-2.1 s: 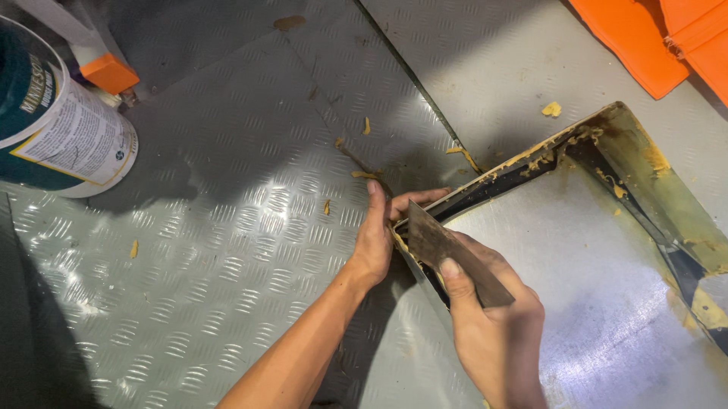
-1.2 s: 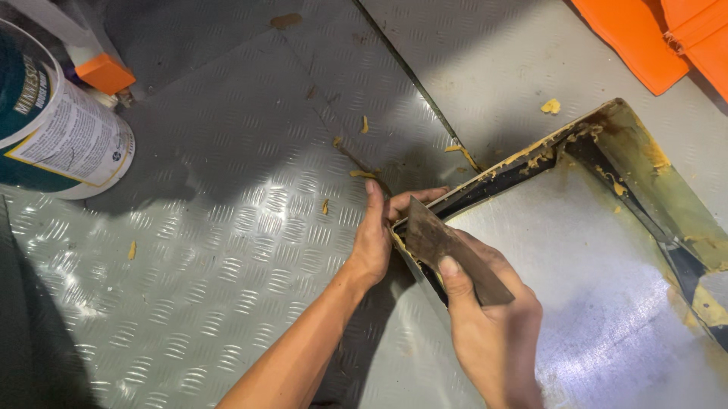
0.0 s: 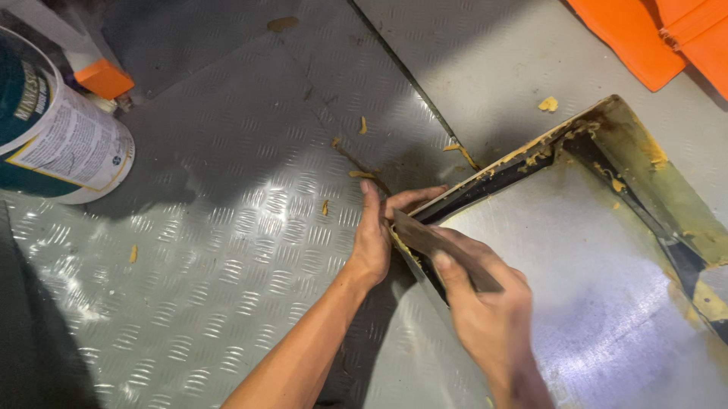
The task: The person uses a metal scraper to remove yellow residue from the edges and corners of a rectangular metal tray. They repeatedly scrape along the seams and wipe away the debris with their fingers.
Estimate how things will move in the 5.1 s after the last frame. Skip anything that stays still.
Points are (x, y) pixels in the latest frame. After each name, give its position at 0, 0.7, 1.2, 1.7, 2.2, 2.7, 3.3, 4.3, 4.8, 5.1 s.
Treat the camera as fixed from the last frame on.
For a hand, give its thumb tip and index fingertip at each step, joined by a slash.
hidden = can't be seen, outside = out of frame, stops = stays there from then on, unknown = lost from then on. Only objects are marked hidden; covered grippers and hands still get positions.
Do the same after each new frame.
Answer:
flat metal scraper: (441, 248) (436, 244) (441, 257) (439, 251) (455, 238) (445, 253) (439, 244) (480, 239) (545, 279) (533, 299)
left hand: (359, 182)/(442, 193) (361, 181)/(443, 195) (360, 178)/(442, 191) (358, 178)/(441, 187) (356, 177)/(436, 179) (357, 179)/(437, 178) (359, 179)/(438, 182) (357, 181)/(433, 181) (414, 274)/(400, 258) (401, 260)/(397, 253)
right hand: (440, 254)/(441, 231) (439, 258)/(436, 238) (438, 258)/(429, 238) (436, 259)/(430, 240) (453, 246)/(453, 224) (439, 255)/(434, 230) (438, 254)/(435, 235) (464, 248)/(468, 226) (542, 297)/(550, 290) (530, 314)/(537, 303)

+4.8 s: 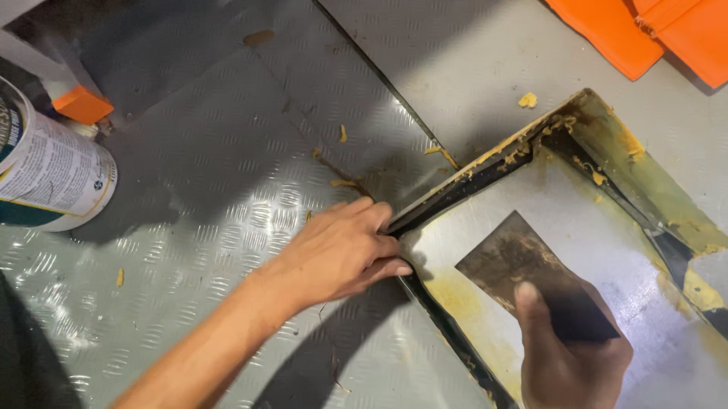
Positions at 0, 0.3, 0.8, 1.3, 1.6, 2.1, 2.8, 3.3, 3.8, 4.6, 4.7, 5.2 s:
flat metal scraper: (529, 273) (520, 293) (491, 294) (432, 253) (435, 254) (449, 243) (477, 319) (362, 379) (388, 356) (379, 304) (385, 308) (387, 331)
left hand: (397, 278)/(384, 263) (382, 265)/(378, 258) (393, 253)/(384, 235) (373, 212)/(378, 197) (350, 194)/(352, 184) (359, 206)/(357, 196) (377, 283)/(387, 273) (357, 248)/(351, 230) (402, 221)/(412, 215) (387, 192)/(410, 222) (388, 190)/(410, 217) (391, 189)/(414, 216)
right hand: (527, 291)/(536, 283) (518, 308)/(525, 296) (484, 310)/(494, 294) (434, 266)/(424, 248) (422, 258)/(409, 238) (440, 245)/(446, 228) (473, 333)/(482, 312) (386, 399)/(372, 390) (393, 363)/(377, 352) (437, 324)/(406, 301) (441, 319)/(414, 297) (440, 324)/(421, 312)

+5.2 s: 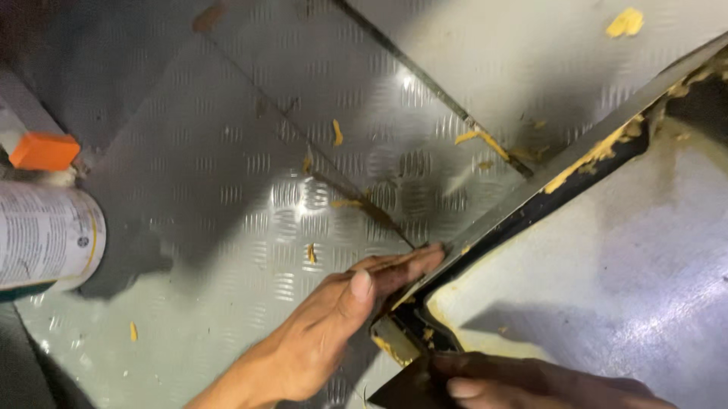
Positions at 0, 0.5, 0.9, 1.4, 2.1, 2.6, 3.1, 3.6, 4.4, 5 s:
flat metal scraper: (415, 386) (415, 401) (372, 380) (391, 400) (389, 401) (390, 360) (376, 370) (579, 368) (380, 390) outside
left hand: (361, 281)/(433, 263) (359, 281)/(432, 269) (339, 264)/(427, 268) (339, 270)/(430, 274) (335, 267)/(425, 277) (317, 253)/(417, 263) (300, 251)/(364, 260) (366, 365)/(376, 350) (215, 268)/(211, 253) (398, 377)/(383, 338)
right hand: (487, 385)/(462, 357) (463, 396)/(436, 359) outside/(429, 388) (451, 408)/(438, 378) (439, 399)/(425, 373) (435, 394)/(410, 334) outside/(428, 374) (588, 395)/(559, 337) (435, 396)/(418, 357) outside

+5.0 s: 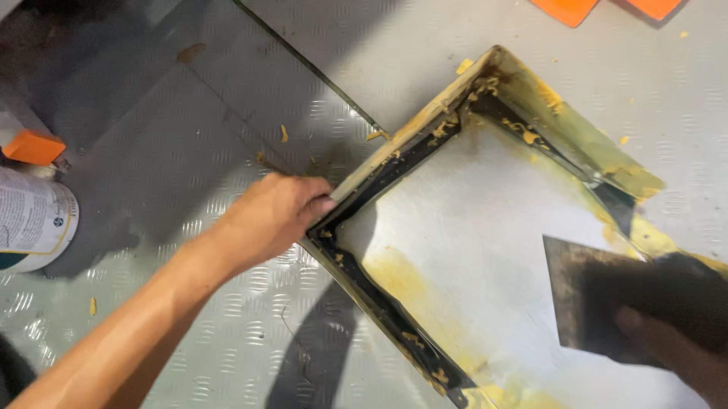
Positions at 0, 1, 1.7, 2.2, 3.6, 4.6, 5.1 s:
flat metal scraper: (603, 298) (554, 372) (470, 356) (469, 356) (518, 324) (537, 356) outside
left hand: (331, 202)/(327, 198) (355, 208)/(340, 196) (400, 291)/(365, 256) (419, 361)/(392, 314) (480, 377)/(470, 359) outside outside
right hand: (609, 312)/(615, 276) (549, 369)/(542, 341) (481, 379)/(475, 348) (476, 371)/(468, 336) (528, 340)/(523, 321) (546, 386)/(537, 353) outside

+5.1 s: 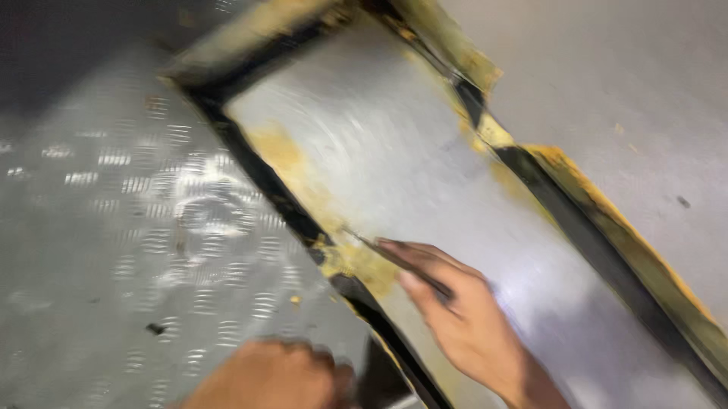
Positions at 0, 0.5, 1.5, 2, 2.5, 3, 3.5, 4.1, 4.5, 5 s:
flat metal scraper: (404, 264) (444, 259) (472, 242) (469, 242) stops
left hand: (353, 400)/(325, 390) (304, 186)/(304, 223) (303, 208)/(273, 175) (304, 215)/(274, 183) (286, 165)/(278, 143) (340, 249)/(325, 230) (274, 207)/(293, 185) (307, 234)/(308, 208) (306, 241)/(319, 220) (312, 224)/(312, 199)
right hand: (404, 277)/(388, 248) (450, 275)/(441, 249) (474, 247)/(480, 235) (473, 252)/(481, 233) (470, 249)/(477, 236) (467, 252)/(473, 238) (462, 250)/(467, 240) stops

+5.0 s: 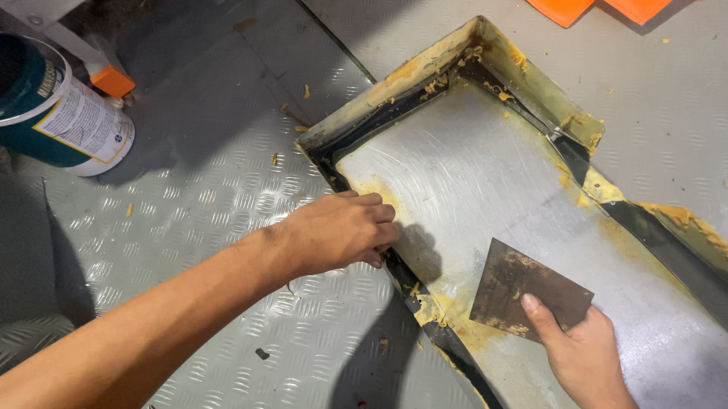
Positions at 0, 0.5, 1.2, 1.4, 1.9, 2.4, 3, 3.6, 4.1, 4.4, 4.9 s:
flat metal scraper: (528, 291) (530, 292) (533, 291) (529, 288) (527, 290) (527, 290) (522, 285) (529, 283) (429, 260) (415, 248) (415, 252)
left hand: (379, 268)/(379, 244) (379, 253)/(385, 249) (391, 270)/(394, 267) (393, 269)/(387, 261) (402, 247)/(396, 240) (380, 262)/(382, 254) (384, 275)/(381, 268) (369, 206)/(371, 179) (319, 165)/(316, 146) (309, 168)/(317, 143) (329, 167)/(309, 152)
right hand: (529, 302)/(532, 295) (532, 302)/(535, 295) (533, 301)/(536, 293) (532, 302)/(535, 295) (528, 304)/(532, 296) (529, 302)/(533, 294) (523, 298)/(524, 289) (531, 298)/(530, 289) (430, 275)/(420, 254) (422, 258)/(409, 237) (418, 259)/(410, 238)

